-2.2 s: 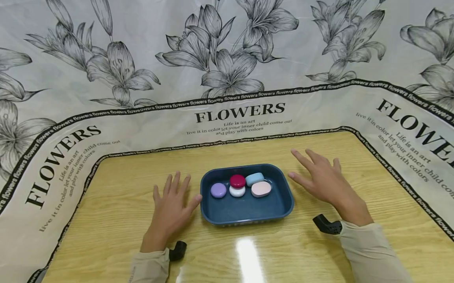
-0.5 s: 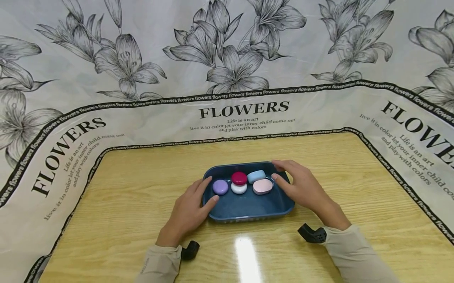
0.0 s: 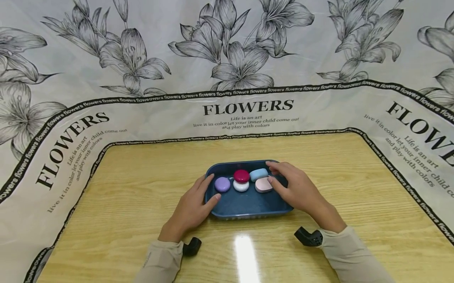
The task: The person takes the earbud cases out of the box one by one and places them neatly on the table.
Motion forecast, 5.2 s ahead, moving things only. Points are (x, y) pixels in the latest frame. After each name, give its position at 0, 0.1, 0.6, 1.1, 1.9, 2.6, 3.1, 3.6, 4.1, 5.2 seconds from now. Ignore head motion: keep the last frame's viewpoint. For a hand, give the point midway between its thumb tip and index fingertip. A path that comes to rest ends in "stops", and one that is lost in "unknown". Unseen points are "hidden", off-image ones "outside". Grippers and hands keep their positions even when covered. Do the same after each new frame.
pink earbud case: (263, 185) (263, 185) (263, 185) (263, 185) (263, 186) (263, 189) (265, 191) (261, 185) (261, 180) (273, 166)
right hand: (274, 171) (273, 172) (266, 176) (268, 179) (268, 187) (266, 189) (268, 192) (264, 185) (264, 180) (273, 164)

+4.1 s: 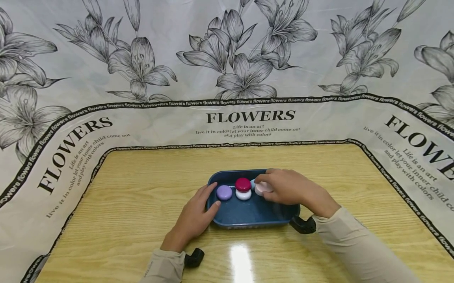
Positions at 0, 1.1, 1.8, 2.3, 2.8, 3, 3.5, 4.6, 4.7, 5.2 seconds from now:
pink earbud case: (262, 188) (275, 174) (292, 166) (302, 167) (305, 172) (306, 173) (307, 176) (309, 180) stops
right hand: (266, 188) (276, 173) (295, 165) (305, 166) (308, 171) (309, 171) (310, 175) (311, 178) (310, 177) (313, 170)

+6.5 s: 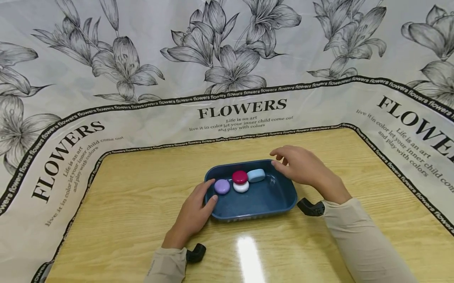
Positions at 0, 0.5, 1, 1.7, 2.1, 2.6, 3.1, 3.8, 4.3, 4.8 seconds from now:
light blue earbud case: (256, 175) (256, 175) (255, 176) (255, 176) (255, 179) (255, 181) (255, 181) (261, 175) (265, 168) (274, 162)
right hand: (278, 160) (268, 166) (261, 174) (259, 174) (258, 178) (259, 180) (259, 181) (264, 175) (267, 167) (276, 159)

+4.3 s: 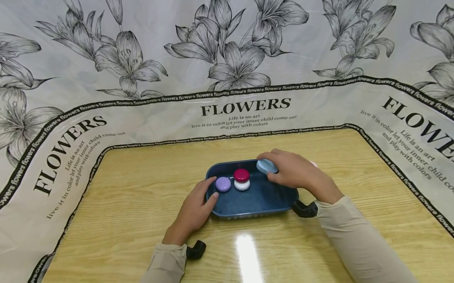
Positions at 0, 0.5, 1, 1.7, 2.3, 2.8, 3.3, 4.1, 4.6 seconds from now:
light blue earbud case: (267, 167) (276, 161) (289, 163) (309, 167) (320, 172) (318, 178) (314, 183) stops
right hand: (269, 166) (279, 159) (293, 163) (311, 168) (322, 172) (322, 179) (318, 182) (316, 180) (317, 174)

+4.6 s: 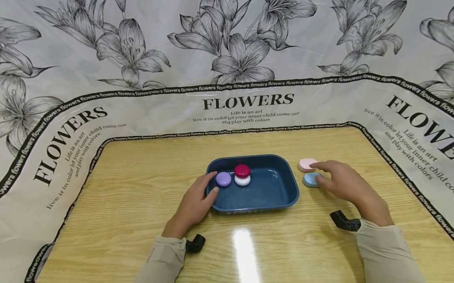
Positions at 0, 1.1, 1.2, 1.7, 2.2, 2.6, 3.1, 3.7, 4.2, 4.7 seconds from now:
right hand: (319, 171) (288, 159) (284, 158) (263, 162) (255, 161) (251, 164) (245, 168) (245, 175) (244, 177) (242, 178)

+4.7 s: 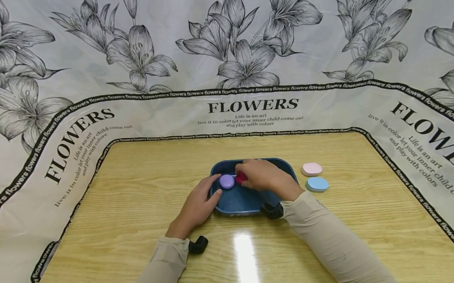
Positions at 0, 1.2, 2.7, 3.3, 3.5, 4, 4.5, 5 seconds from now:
magenta round earbud case: (242, 178) (246, 176) (276, 163) (288, 159) (292, 158) (311, 153) (323, 153) (326, 158)
right hand: (246, 181) (247, 178) (276, 163) (290, 157) (294, 156) (313, 151) (323, 151) (329, 156)

